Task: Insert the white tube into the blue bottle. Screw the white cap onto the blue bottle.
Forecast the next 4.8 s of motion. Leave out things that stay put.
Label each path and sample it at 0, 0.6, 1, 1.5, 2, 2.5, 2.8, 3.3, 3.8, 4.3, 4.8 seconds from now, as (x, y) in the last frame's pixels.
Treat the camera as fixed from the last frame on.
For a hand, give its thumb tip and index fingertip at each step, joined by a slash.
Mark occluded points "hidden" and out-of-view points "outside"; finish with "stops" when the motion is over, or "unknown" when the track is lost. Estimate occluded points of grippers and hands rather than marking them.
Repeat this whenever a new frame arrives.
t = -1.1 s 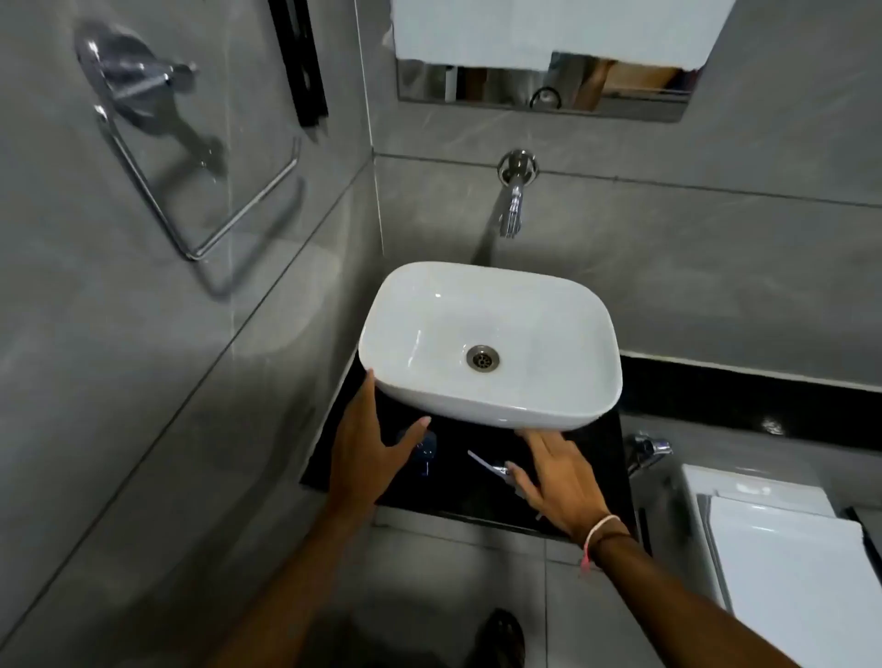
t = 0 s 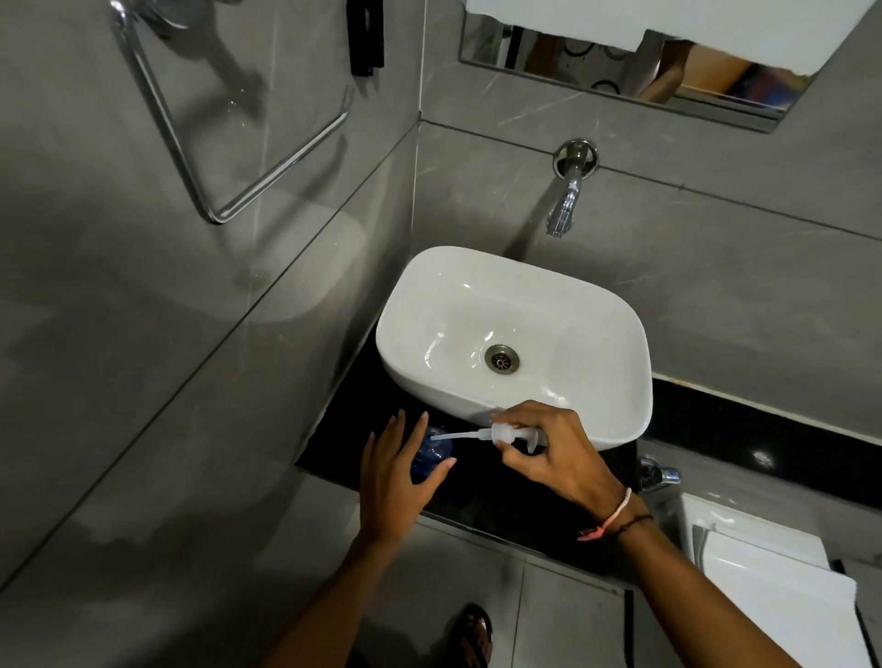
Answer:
white pump cap with tube: (502, 434) (432, 437) (434, 434) (431, 429) (433, 433) (433, 432) (433, 432) (433, 433) (431, 433) (434, 419) (432, 433)
left hand: (451, 462)/(422, 418) (447, 461)/(415, 426) (445, 465)/(416, 421) (440, 474)/(414, 425) (442, 467)/(414, 421) (442, 466)/(415, 422) (441, 469)/(414, 427) (438, 467)/(413, 429) (435, 472)/(414, 431) (446, 468)/(413, 433) (443, 472)/(414, 429)
right hand: (501, 444)/(488, 423) (438, 439)/(432, 435) (429, 455)/(424, 426) (426, 466)/(430, 437) (432, 461)/(443, 428) (425, 447)/(438, 427) (428, 444)/(430, 423) (425, 440)/(429, 426) (417, 452)/(429, 410) (426, 409)/(430, 396) (434, 456)/(451, 448)

